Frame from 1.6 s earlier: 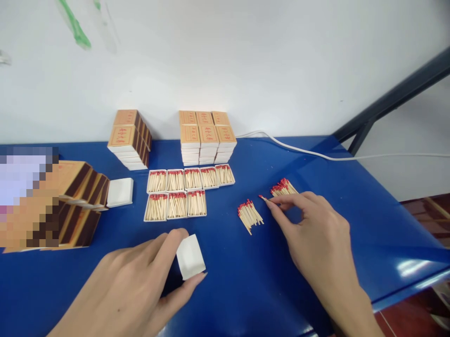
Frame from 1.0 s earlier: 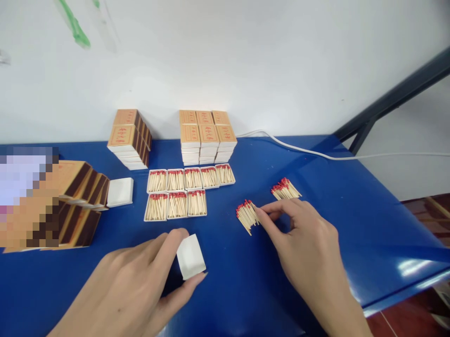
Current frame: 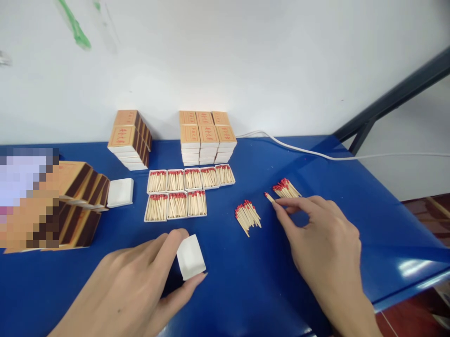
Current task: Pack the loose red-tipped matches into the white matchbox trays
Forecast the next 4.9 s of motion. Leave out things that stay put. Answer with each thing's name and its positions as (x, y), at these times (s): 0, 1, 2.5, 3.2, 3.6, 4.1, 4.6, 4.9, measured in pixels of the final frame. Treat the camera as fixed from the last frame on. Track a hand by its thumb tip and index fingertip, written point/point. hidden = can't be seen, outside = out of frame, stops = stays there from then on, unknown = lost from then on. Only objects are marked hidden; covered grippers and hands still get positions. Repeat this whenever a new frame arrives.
right hand: (280, 200)/(277, 205) (289, 197)/(289, 198) (265, 201)/(265, 213) (285, 197)/(284, 201) stops

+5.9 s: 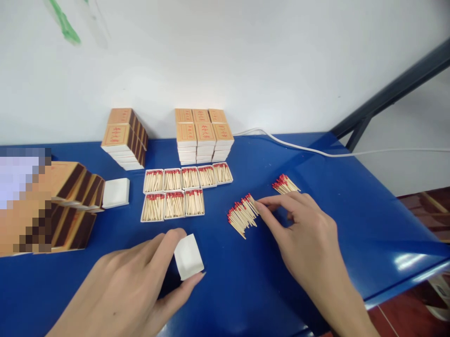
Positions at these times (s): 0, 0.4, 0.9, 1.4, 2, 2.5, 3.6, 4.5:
right hand: (259, 201)/(257, 205) (286, 193)/(284, 194) (286, 193)/(284, 194) (286, 193)/(284, 196) (263, 199)/(262, 206) (290, 191)/(287, 193) (267, 196)/(267, 208) (288, 192)/(283, 192)

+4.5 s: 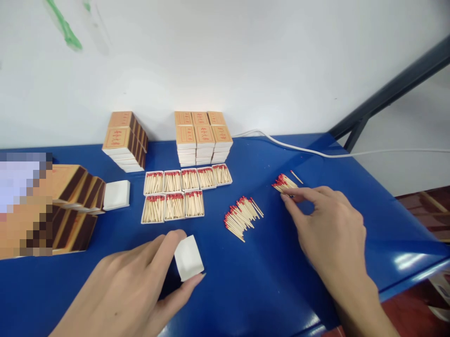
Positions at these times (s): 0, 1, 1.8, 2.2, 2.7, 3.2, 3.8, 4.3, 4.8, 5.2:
white matchbox tray: (188, 258) (188, 259) (187, 258) (188, 259) (187, 260) (188, 260) (185, 264) (190, 281) (194, 276) (197, 274)
bunch of red-tipped matches: (242, 217) (242, 217) (242, 217) (242, 217) (241, 216) (229, 226) (221, 246) stops
pile of red-tipped matches: (285, 185) (285, 185) (281, 192) (275, 201) stops
left hand: (200, 269)/(186, 247) (202, 271)/(187, 246) (198, 269)/(185, 248) (200, 268)/(187, 248) (197, 269)/(186, 248) (191, 267)/(185, 247) (192, 283)/(178, 243) (185, 293)/(179, 264) (182, 291)/(178, 273) (189, 290)/(181, 275)
right hand: (287, 193)/(282, 193) (288, 185)/(289, 193) (282, 183)/(283, 186) (283, 190)/(283, 191) (226, 223)/(253, 200) (222, 229)/(232, 218) (225, 260)/(233, 238) (229, 257)/(224, 247) (232, 263)/(219, 259) (237, 266)/(221, 250)

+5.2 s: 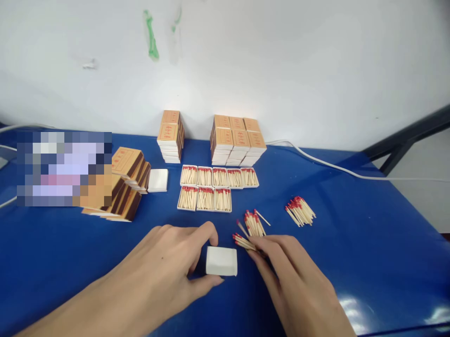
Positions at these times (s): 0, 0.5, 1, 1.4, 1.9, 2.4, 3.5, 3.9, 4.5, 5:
white matchbox tray: (221, 261) (221, 260) (218, 260) (220, 257) (221, 255) (220, 253) (226, 253) stops
bunch of red-tipped matches: (245, 242) (247, 244) (248, 239) (255, 232) (225, 253) (220, 252) (226, 253) stops
single red-tipped match: hidden hidden hidden (253, 286) (253, 286) (253, 286) (250, 266) (228, 255) hidden hidden
left hand: (212, 274)/(208, 258) (212, 272)/(209, 257) (209, 271)/(206, 256) (212, 269)/(207, 253) (214, 266)/(206, 255) (215, 263)/(210, 250) (219, 261)/(219, 248) (223, 262)/(218, 251) (220, 265)/(216, 253) (220, 260)/(217, 250)
right hand: (260, 262)/(245, 245) (266, 255)/(248, 247) (258, 245)/(253, 244) (267, 238)/(261, 237) (246, 257)/(231, 260) (250, 255)/(239, 247) (270, 266)/(260, 268) (242, 257)/(236, 260) (242, 253)/(234, 256) (243, 241)/(241, 249)

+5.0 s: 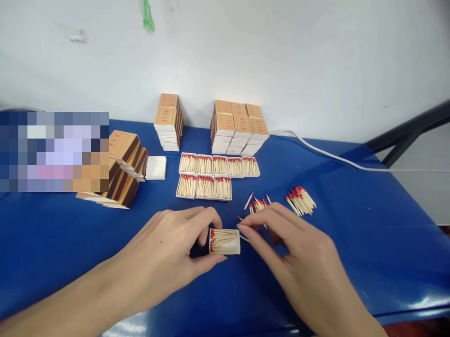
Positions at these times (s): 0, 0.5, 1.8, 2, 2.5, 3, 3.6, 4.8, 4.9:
white matchbox tray: (224, 242) (222, 238) (219, 230) (221, 234) stops
bunch of red-tipped matches: (223, 242) (221, 237) (218, 230) (220, 234) (220, 238) (222, 237) (222, 237) hidden hidden
small bunch of red-tipped matches: (259, 205) (259, 205) (259, 205) (259, 205) (259, 205) (259, 205) (266, 211) (235, 235) (227, 237)
left hand: (219, 246)/(215, 236) (214, 245)/(213, 234) (215, 237)/(212, 229) (220, 241)/(214, 233) (218, 244)/(213, 238) stops
right hand: (242, 227)/(240, 235) (259, 210)/(277, 209) (262, 228)/(258, 234) (245, 230)/(240, 238) (236, 241)/(232, 249) (281, 229)/(283, 232) (260, 209)/(281, 207) (248, 235)/(234, 239) (240, 240)/(225, 242)

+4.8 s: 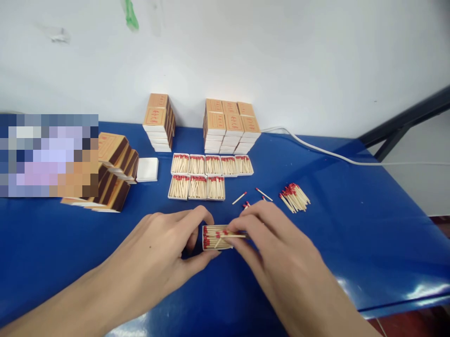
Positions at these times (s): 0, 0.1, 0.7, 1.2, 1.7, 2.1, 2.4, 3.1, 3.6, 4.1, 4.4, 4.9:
white matchbox tray: (217, 237) (217, 238) (218, 238) (215, 238) (216, 239) (214, 238) (215, 238) (214, 244) (211, 239) (209, 241) stops
small bunch of red-tipped matches: (228, 236) (220, 238) (220, 239) (213, 239) (214, 240) (212, 240) (211, 239) (198, 248) (204, 242) (205, 238) (209, 247) (207, 244)
left hand: (212, 245)/(208, 237) (211, 245)/(208, 238) (212, 245)/(210, 236) (213, 245)/(208, 238) (211, 245)/(209, 236) (211, 245)/(197, 241) (211, 246)/(202, 241) (212, 247)/(200, 240) (214, 250)/(200, 236) (222, 241)/(204, 244) (219, 235)/(201, 239) (209, 244)/(207, 240)
right hand: (242, 235)/(228, 239) (235, 240)/(220, 243) (235, 222)/(236, 230) (228, 240)/(220, 245) (241, 236)/(231, 248) (228, 231)/(231, 240) (232, 238)/(239, 250) (205, 235)/(201, 250) (228, 232)/(220, 236) (221, 237)/(215, 237) (229, 231)/(215, 228) (216, 248)/(219, 248)

